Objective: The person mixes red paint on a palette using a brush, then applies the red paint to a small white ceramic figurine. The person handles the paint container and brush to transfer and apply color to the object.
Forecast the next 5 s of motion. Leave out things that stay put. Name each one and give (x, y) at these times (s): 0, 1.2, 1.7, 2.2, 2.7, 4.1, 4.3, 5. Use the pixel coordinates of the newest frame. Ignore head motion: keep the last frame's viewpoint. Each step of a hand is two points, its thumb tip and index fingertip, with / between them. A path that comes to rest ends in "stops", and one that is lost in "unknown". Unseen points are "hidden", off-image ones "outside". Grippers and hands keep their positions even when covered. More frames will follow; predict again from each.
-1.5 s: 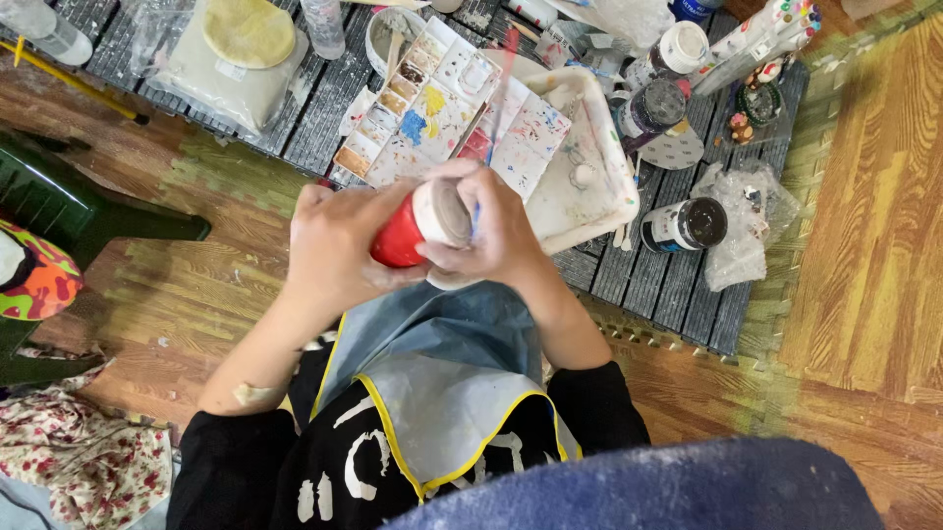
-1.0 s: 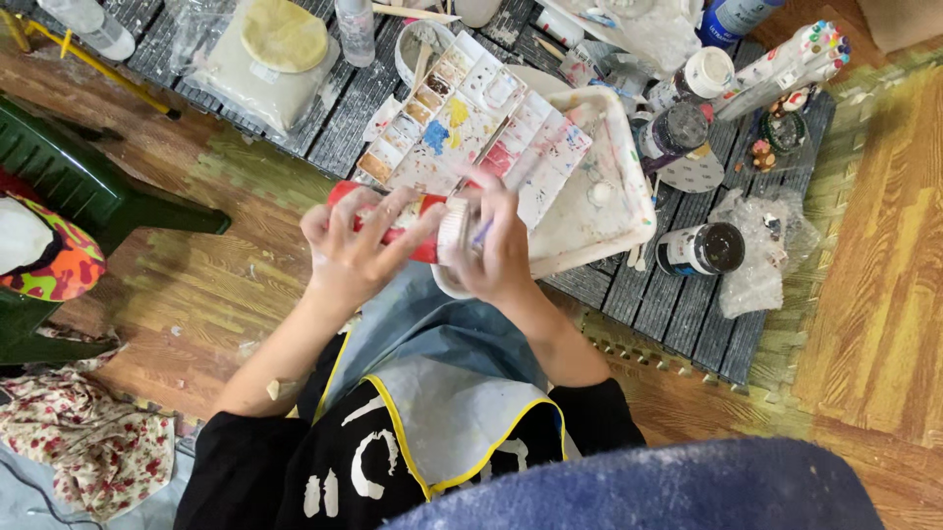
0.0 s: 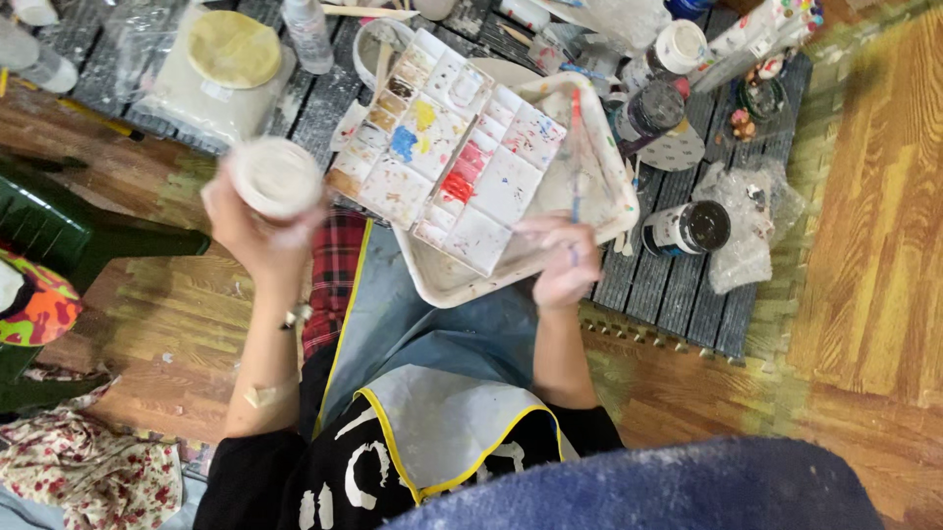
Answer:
red paint bottle with white cap: (276, 188) (291, 107) stops
thin blue-handled paintbrush: (576, 188) (529, 218) (535, 217) (536, 216) (530, 216) (523, 214) (523, 215) (520, 232)
left hand: (325, 193)/(247, 153) (443, 293)/(434, 266) stops
right hand: (600, 273)/(549, 238) (570, 231)/(560, 225) (567, 228)/(556, 222) (576, 228)/(561, 224) (565, 220)/(550, 219) (550, 222)/(537, 218) (552, 224)/(538, 222) (542, 233)/(531, 228)

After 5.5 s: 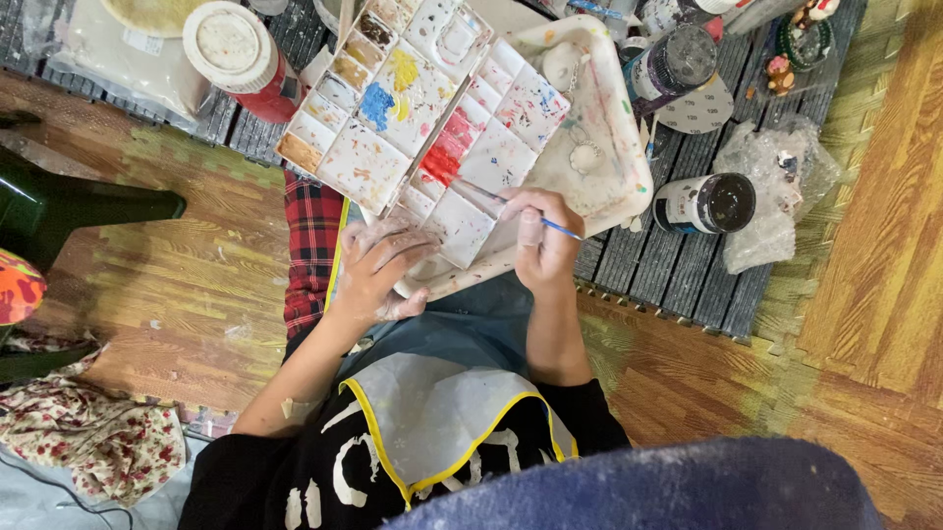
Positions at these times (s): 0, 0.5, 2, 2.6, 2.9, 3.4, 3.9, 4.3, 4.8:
thin blue-handled paintbrush: (510, 205) (509, 202) (654, 239) (591, 253) (595, 264) (597, 246) (598, 234) (590, 231) (578, 224)
white folding paint palette: (423, 121) (423, 121) (457, 93) (441, 98) stops
paint-stained white plastic tray: (510, 159) (505, 157) (507, 172) (483, 163) stops
small white ceramic figurine: (585, 158) (585, 158) (515, 215) (464, 232) (463, 214) (465, 208) (485, 217) (491, 210) (488, 207)
left hand: (431, 285)/(427, 250) (429, 285)/(425, 247) (513, 236)/(513, 195) (459, 252)/(453, 215) (458, 233)/(467, 189) (447, 233)/(467, 177) (480, 243)/(487, 195) (486, 225)/(485, 190) (483, 225)/(479, 187)
right hand: (528, 207)/(517, 200) (535, 202)/(519, 194) (675, 251)/(661, 243) (578, 248)/(581, 236) (588, 259)/(592, 244) (589, 235)/(584, 231) (590, 229)/(583, 223) (577, 224)/(567, 221) (556, 216)/(555, 214)

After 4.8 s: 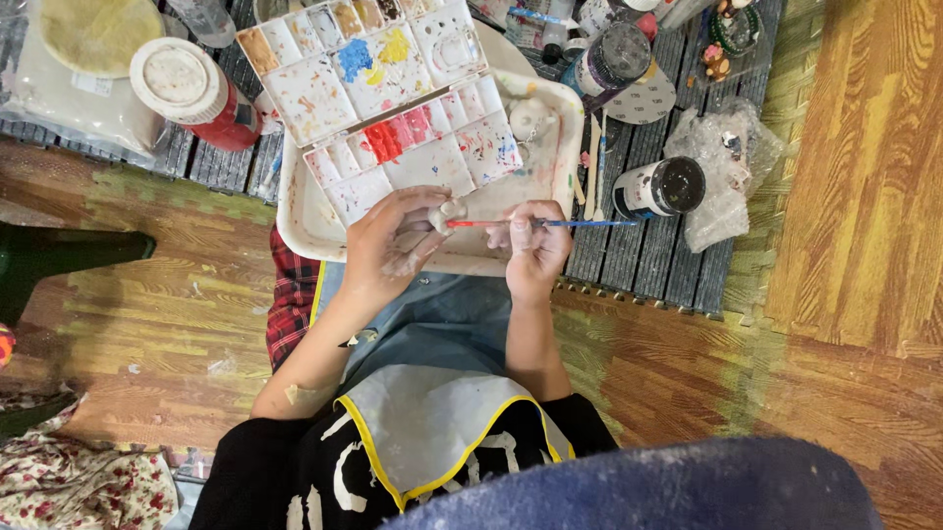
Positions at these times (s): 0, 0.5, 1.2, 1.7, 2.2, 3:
thin blue-handled paintbrush: (542, 222) (543, 226) (548, 233) (544, 237) (554, 232) (571, 233)
right hand: (520, 216)/(519, 215) (514, 218)/(517, 215) (527, 226)/(529, 217) (524, 226)/(522, 221) (525, 225)/(528, 218) (550, 223)/(553, 218)

